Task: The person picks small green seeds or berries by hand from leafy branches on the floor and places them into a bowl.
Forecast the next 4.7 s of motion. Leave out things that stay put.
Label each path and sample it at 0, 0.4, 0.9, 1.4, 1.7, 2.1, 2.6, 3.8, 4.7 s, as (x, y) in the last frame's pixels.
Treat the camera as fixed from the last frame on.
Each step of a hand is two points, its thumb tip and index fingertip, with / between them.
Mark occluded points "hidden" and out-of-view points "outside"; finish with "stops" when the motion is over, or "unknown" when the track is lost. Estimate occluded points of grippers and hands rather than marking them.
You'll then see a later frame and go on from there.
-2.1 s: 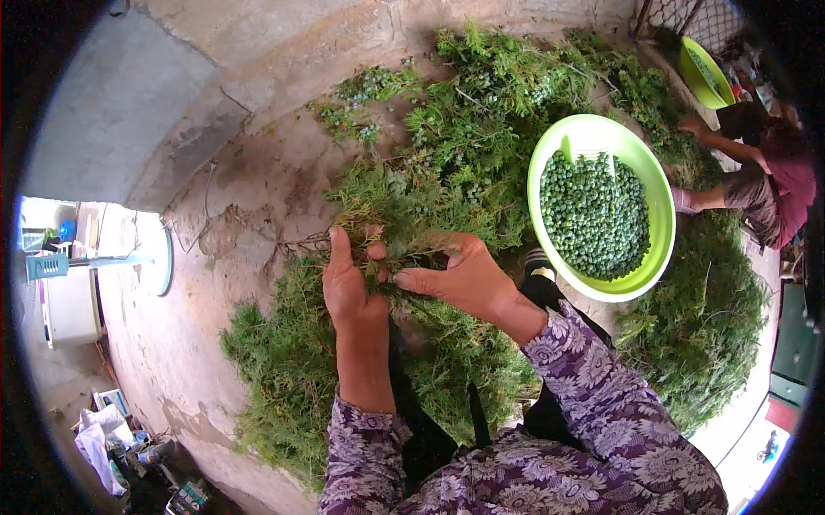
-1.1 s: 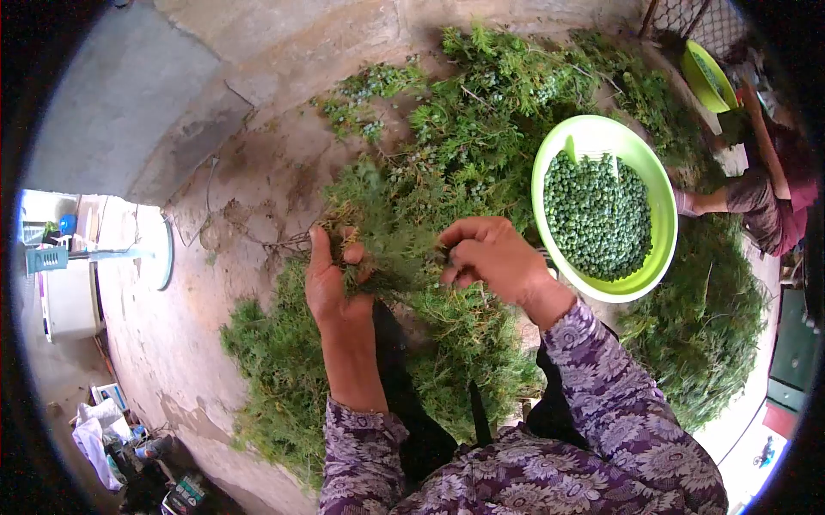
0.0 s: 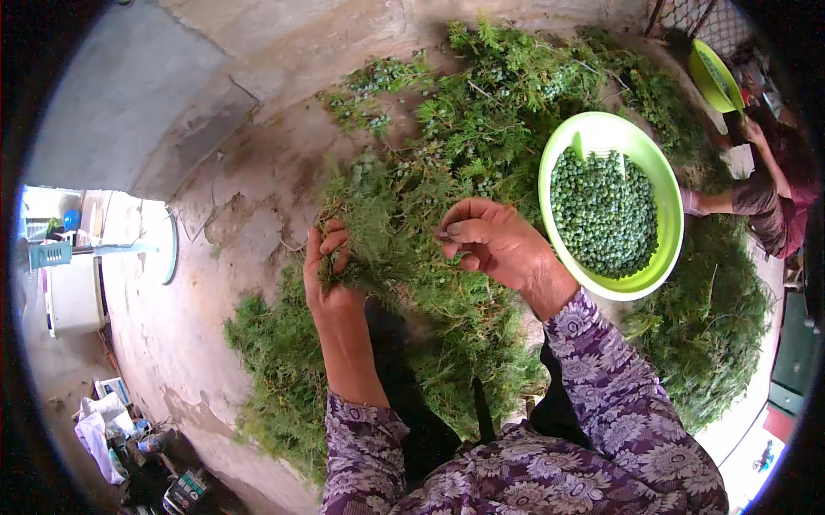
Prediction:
leafy cypress branch with berry cluster: (369, 234) (364, 231) (364, 216) (339, 217) (346, 211) (414, 205) (438, 204) (425, 217) (431, 222)
left hand: (306, 229)/(323, 224) (307, 224)/(321, 225) (301, 225)/(321, 222) (299, 259)/(305, 234) (296, 236)/(315, 237) (340, 219)/(367, 203) (407, 210)/(431, 212) (437, 234)/(435, 231) (455, 242)/(455, 230)
right hand: (456, 232)/(447, 222) (420, 267)/(409, 255) (420, 278)/(406, 268) (553, 169)/(547, 166) (609, 162)/(610, 142) (482, 217)/(469, 190) (476, 199)/(470, 189) (484, 209)/(480, 185) (469, 218)/(471, 212)

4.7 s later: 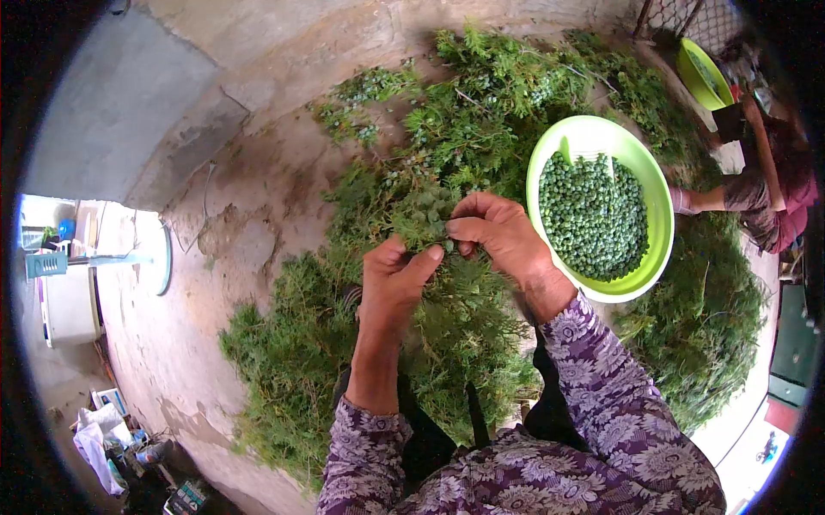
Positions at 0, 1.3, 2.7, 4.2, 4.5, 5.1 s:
leafy cypress branch with berry cluster: (415, 232) (416, 230) (412, 232) (437, 243) (433, 240) (422, 238)
handful of small green berries: hidden (494, 195) hidden hidden hidden (521, 201)
left hand: (439, 251)/(440, 239) (435, 252)/(431, 234) (450, 272)/(439, 269) (467, 282)/(458, 279) (468, 277)/(443, 287) (447, 271)/(441, 269)
right hand: (452, 227)/(455, 221) (501, 183)/(489, 177) (451, 237)/(454, 206) (481, 276)/(470, 251) (476, 233)/(473, 227) (525, 167)/(508, 184)

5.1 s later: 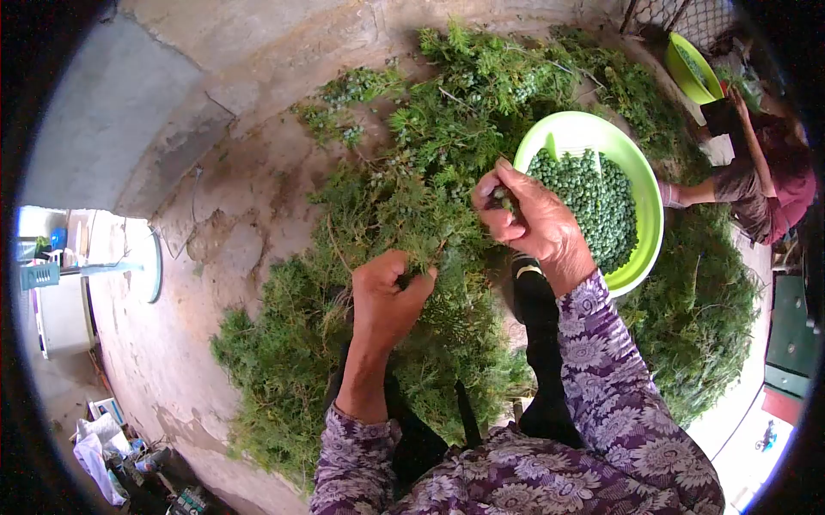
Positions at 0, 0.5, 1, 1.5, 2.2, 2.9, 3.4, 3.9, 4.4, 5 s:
leafy cypress branch with berry cluster: (402, 239) (408, 239) (400, 235) (407, 230) (404, 236) (400, 234) (402, 282) (406, 285) (410, 285) (406, 301)
left hand: (429, 272)/(423, 271) (433, 267)/(429, 268) (423, 265)/(425, 253) (428, 257)/(430, 246) (430, 261)/(431, 251) (423, 257)/(425, 241) (385, 272)/(389, 248) (399, 266)/(425, 266) (410, 265)/(418, 280) (400, 274)/(412, 273)
right hand: (504, 165)/(488, 183) (441, 236)/(446, 221) (567, 165)/(571, 145) (443, 256)/(445, 229) (448, 239)/(453, 226) (430, 252)/(439, 251) (483, 226)/(468, 221) (445, 239)/(435, 241) (444, 249)/(435, 244) (465, 265)/(460, 255)

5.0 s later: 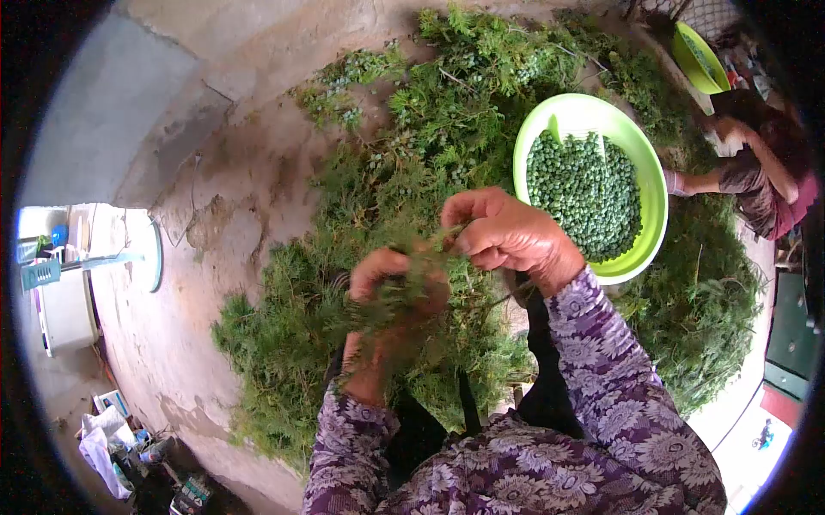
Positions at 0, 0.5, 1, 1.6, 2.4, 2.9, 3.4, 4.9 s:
leafy cypress branch with berry cluster: (400, 283) (327, 272) (305, 276) (366, 280) hidden hidden hidden hidden
small green cypress sprig: hidden hidden hidden hidden hidden hidden (429, 293) (434, 217)
left hand: (394, 255)/(406, 254) (281, 247)/(295, 236) (255, 261)/(272, 253) (300, 252)/(322, 233) (263, 248)/(279, 243) (256, 257)/(272, 246) (276, 245)/(296, 240) (436, 240)/(437, 242)
right hand: (461, 246)/(457, 235) (519, 155)/(512, 157) (523, 179)/(530, 156) (453, 228)/(445, 219) (423, 281)/(429, 277) (425, 271)/(423, 266) (443, 284)/(444, 285) (477, 193)/(477, 186)

